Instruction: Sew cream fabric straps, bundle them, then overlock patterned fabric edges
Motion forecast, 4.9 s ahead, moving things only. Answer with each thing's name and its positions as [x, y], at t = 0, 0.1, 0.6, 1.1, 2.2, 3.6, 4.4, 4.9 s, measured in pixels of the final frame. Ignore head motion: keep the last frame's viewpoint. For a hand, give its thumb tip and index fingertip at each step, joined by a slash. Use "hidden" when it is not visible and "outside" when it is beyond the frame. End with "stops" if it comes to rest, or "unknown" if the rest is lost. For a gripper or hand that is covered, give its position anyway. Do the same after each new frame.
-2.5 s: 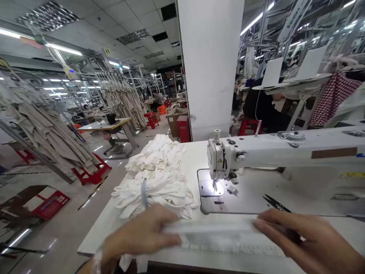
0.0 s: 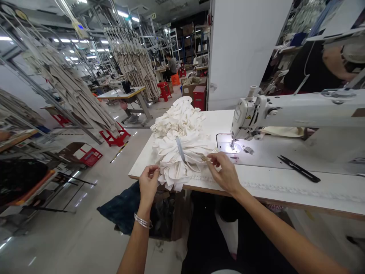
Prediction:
left hand: [158, 169]/[158, 168] [157, 171]/[157, 170] [183, 174]/[179, 174] [171, 170]/[169, 167] [169, 174]/[173, 171] [178, 165]/[174, 167] [163, 159]/[162, 159] [165, 153]/[163, 157]
right hand: [209, 163]/[206, 159] [198, 173]/[196, 167] [188, 178]/[185, 177] [178, 165]/[175, 166] [183, 165]/[184, 166] [182, 162]/[182, 165] [175, 159]/[172, 157] [176, 154]/[174, 155]

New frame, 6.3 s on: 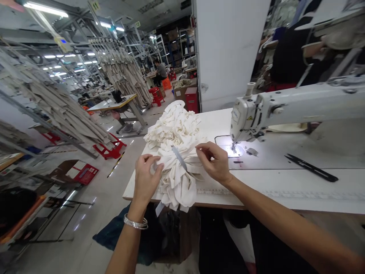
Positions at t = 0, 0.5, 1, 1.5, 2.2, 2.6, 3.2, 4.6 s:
bundle of cream fabric straps: [178, 167] [184, 163] [189, 166] [186, 165] [187, 168] [185, 170] [186, 167] [189, 170]
light blue fabric tie: [179, 158] [171, 151] [177, 149] [177, 149] [182, 149] stops
left hand: [161, 163]/[157, 157] [158, 171]/[170, 161] [195, 170]/[192, 166] [180, 166]/[174, 172] [182, 164]/[176, 172] [179, 165]/[174, 171] [177, 165]/[175, 170] [163, 158]/[158, 162]
right hand: [201, 150]/[198, 149] [215, 181]/[206, 177] [220, 181]/[216, 181] [187, 166]/[181, 162] [191, 166]/[191, 172] [190, 165]/[191, 170] [206, 148]/[202, 147] [191, 156]/[188, 155]

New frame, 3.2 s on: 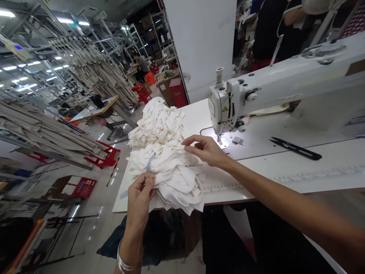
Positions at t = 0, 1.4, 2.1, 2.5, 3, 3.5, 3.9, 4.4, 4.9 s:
bundle of cream fabric straps: [168, 174] [170, 179] [169, 179] [165, 179] [171, 188] [172, 181] [176, 176] [175, 187] [175, 169]
light blue fabric tie: [150, 163] [150, 163] [150, 163] [150, 163] [152, 179] [180, 162] [176, 159] [169, 152] [152, 111]
left hand: [157, 175]/[157, 180] [135, 173]/[132, 178] [141, 167]/[144, 179] [141, 188]/[146, 191] [159, 180]/[162, 171] [175, 171]/[173, 155] [201, 190]/[204, 175] [197, 179]/[174, 160] [178, 178]/[172, 157]
right hand: [185, 151]/[182, 149] [169, 163]/[166, 162] [175, 151]/[181, 159] [166, 161]/[162, 145] [160, 268]/[148, 226] [186, 181]/[181, 171] [197, 189]/[195, 198] [174, 149]/[177, 152] [124, 66]/[161, 112]

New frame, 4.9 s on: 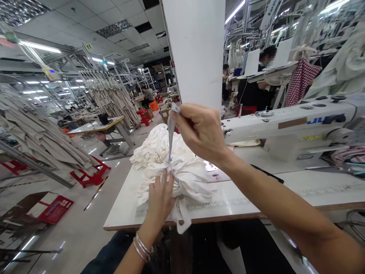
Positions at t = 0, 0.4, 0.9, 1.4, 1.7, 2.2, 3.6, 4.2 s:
bundle of cream fabric straps: [174, 183] [164, 188] [168, 180] stops
light blue fabric tie: [171, 135] [173, 158] [166, 143] [160, 153] stops
cream fabric strap: hidden hidden hidden hidden [183, 182] [212, 174] [222, 224] [211, 218]
left hand: [175, 192]/[172, 173] [176, 183]/[168, 171] [206, 218]/[212, 215] [198, 223]/[198, 207] [181, 210]/[186, 204] [184, 197]/[179, 187] [213, 197]/[205, 202] [199, 197]/[198, 201]
right hand: [170, 118]/[180, 137] [174, 154]/[184, 171] [161, 123]/[158, 127] [188, 183]/[187, 186] [179, 189]/[182, 186] [221, 166]/[221, 172] [225, 195]/[226, 205] [215, 197]/[213, 203]

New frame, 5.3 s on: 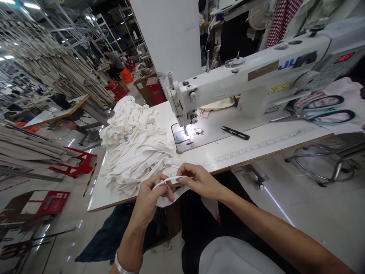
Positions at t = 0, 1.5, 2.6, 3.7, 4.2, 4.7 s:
cream fabric strap: [172, 187] [179, 188] [180, 195] [181, 190] [181, 185] [217, 150]
left hand: [170, 184]/[162, 192] [174, 180]/[173, 184] [164, 189]/[161, 198] [128, 193]/[133, 187] [134, 188]/[139, 185] [176, 165]/[175, 161]
right hand: [178, 178]/[178, 180] [178, 178]/[182, 182] [195, 180]/[200, 183] [226, 166]/[216, 165] [222, 165]/[214, 163] [243, 136]/[239, 126]

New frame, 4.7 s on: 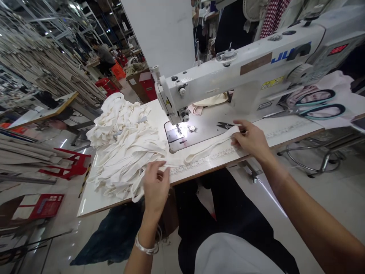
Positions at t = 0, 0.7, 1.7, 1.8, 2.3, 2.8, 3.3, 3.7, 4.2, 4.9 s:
cream fabric strap: hidden [161, 185] [165, 196] [166, 195] [189, 203] [180, 194] [177, 192] [174, 195] [176, 200] [171, 188]
black thread snips: [230, 126] [244, 119] stops
left hand: [167, 165]/[167, 161] [153, 182]/[152, 197] [154, 184]/[152, 180] [155, 182]/[154, 181] [173, 188]/[178, 197] [174, 188]/[174, 197] [167, 190]/[166, 198] [170, 194]/[166, 183] [161, 189]/[164, 195] [165, 185]/[165, 189]
right hand: [235, 133]/[232, 123] [168, 184]/[167, 182] [178, 208]/[176, 183] [168, 216]/[166, 201] [179, 196]/[181, 204] [182, 194]/[188, 197] [182, 189]/[183, 192] [180, 188]/[170, 182] [179, 182]/[179, 189] [168, 184]/[175, 191]

